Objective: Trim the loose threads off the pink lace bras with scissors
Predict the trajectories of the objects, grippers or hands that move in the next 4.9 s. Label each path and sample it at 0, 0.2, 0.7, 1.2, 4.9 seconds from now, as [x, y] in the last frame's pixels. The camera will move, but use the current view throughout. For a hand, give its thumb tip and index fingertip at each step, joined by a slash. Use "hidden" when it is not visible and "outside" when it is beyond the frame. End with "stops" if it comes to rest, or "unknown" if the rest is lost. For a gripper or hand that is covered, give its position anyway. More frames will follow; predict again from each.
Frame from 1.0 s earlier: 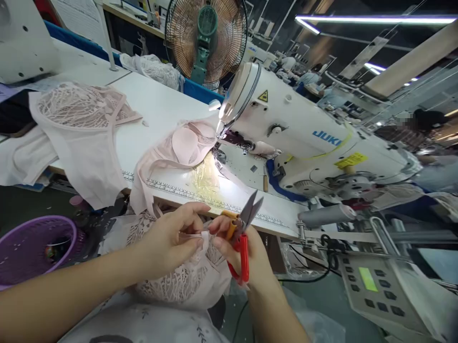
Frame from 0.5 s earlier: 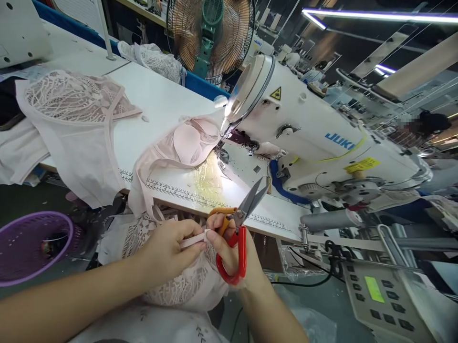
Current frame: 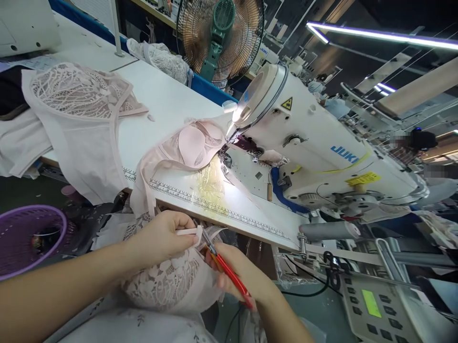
red and orange scissors: [218, 259] [216, 262] [216, 263] [220, 257] [174, 218]
pink lace bra: [172, 276] [169, 277] [168, 278] [165, 279] [210, 278]
pink lace bra: [188, 148] [188, 148] [188, 148] [188, 148] [57, 244]
right hand: [220, 285]/[215, 271] [208, 289]/[220, 270] [204, 285]/[222, 273] [206, 264]/[221, 271] [171, 236]/[178, 227]

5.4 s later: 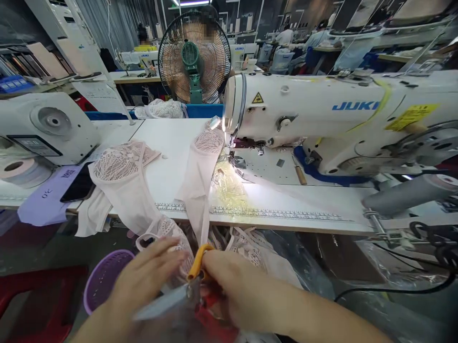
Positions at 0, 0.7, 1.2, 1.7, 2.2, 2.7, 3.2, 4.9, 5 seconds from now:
red and orange scissors: [193, 288] [225, 227] [205, 248] [208, 243] [203, 246] [247, 299] [241, 295] hidden [353, 288]
pink lace bra: [168, 250] [165, 291] [194, 285] [202, 283] [204, 284] [193, 284] [196, 287] [220, 292] [219, 293]
left hand: [169, 292]/[180, 267] [151, 270]/[137, 282] [182, 274]/[191, 266] [206, 260]/[203, 268] [204, 261]/[199, 267] [197, 259]/[197, 260] [200, 260]/[194, 258] [201, 271]/[204, 272] [204, 274]/[207, 276]
right hand: [221, 300]/[218, 286] [231, 238]/[239, 236] [218, 263]/[225, 254] [219, 254]/[228, 246] [219, 257]/[225, 248] [242, 329]/[264, 312] [228, 320]/[254, 310] unknown

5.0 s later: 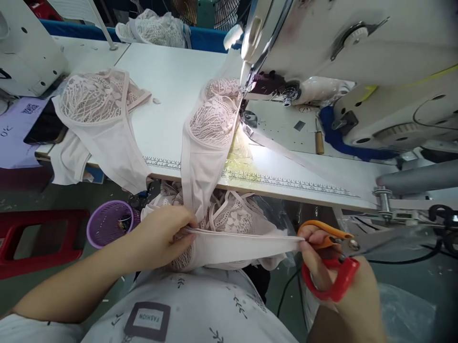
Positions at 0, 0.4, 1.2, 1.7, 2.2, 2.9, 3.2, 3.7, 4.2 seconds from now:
red and orange scissors: [342, 255] [242, 250] [255, 248] [274, 223] [254, 201] [253, 198] [249, 195] [249, 205] [243, 240]
pink lace bra: [204, 248] [212, 262] [193, 252] [212, 263] [209, 263] [209, 262] [207, 258] [205, 249] [195, 239]
left hand: [191, 231]/[193, 233] [213, 244]/[216, 252] [172, 211]/[175, 197] [218, 217]/[220, 192] [219, 222]/[220, 213] [222, 222]/[217, 217] [224, 216]/[214, 218] [206, 201]/[199, 201] [187, 199]/[177, 195]
right hand: [301, 236]/[310, 240] [238, 250]/[240, 247] [233, 247]/[246, 253] [241, 225]/[242, 215] [223, 212]/[233, 210] [222, 209]/[234, 205] [219, 210]/[231, 203] [217, 230]/[227, 206] [224, 245]/[233, 238]

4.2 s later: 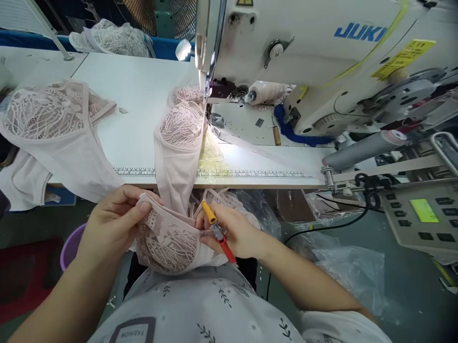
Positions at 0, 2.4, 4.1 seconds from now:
red and orange scissors: [218, 232] [274, 236] hidden
pink lace bra: [170, 241] [180, 226] [181, 237]
left hand: [157, 204]/[148, 202] [169, 188]/[162, 188] [202, 201]/[194, 204]
right hand: [202, 241]/[209, 233] [259, 236]/[263, 240] unknown

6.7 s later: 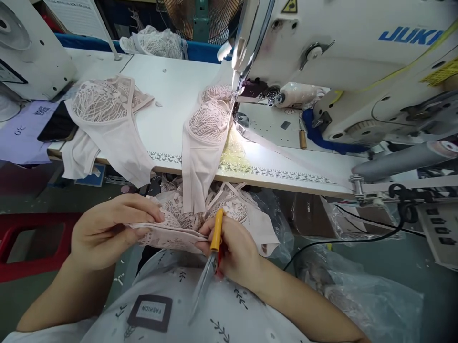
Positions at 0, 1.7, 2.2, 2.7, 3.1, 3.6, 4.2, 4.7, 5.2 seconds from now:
red and orange scissors: [213, 255] [238, 221] [235, 215] [260, 215] [281, 215] [283, 215] [284, 213] [262, 226] [261, 225]
pink lace bra: [172, 238] [179, 212] [193, 205] [229, 215] [238, 214] [244, 219] [251, 218] [250, 212] [246, 209]
right hand: [204, 240]/[205, 242] [241, 223]/[248, 223] [241, 218]/[251, 217] unknown

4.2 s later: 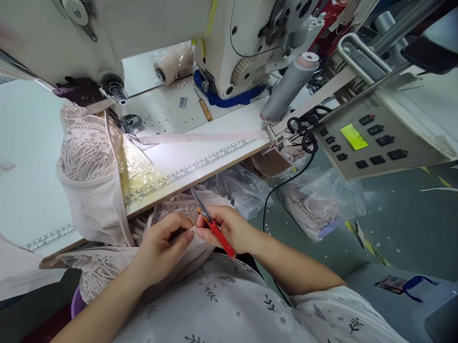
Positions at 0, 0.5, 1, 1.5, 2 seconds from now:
red and orange scissors: [211, 224] [210, 238] [208, 238] [205, 240] [212, 237]
pink lace bra: [179, 259] [166, 264] [161, 264] [159, 265] [163, 267]
left hand: [191, 230]/[194, 236] [163, 232]/[166, 238] [157, 228]/[160, 234] stops
right hand: [192, 239]/[207, 230] [206, 252]/[210, 236] [200, 260]/[215, 242] [193, 261]/[212, 243] [191, 252]/[216, 235]

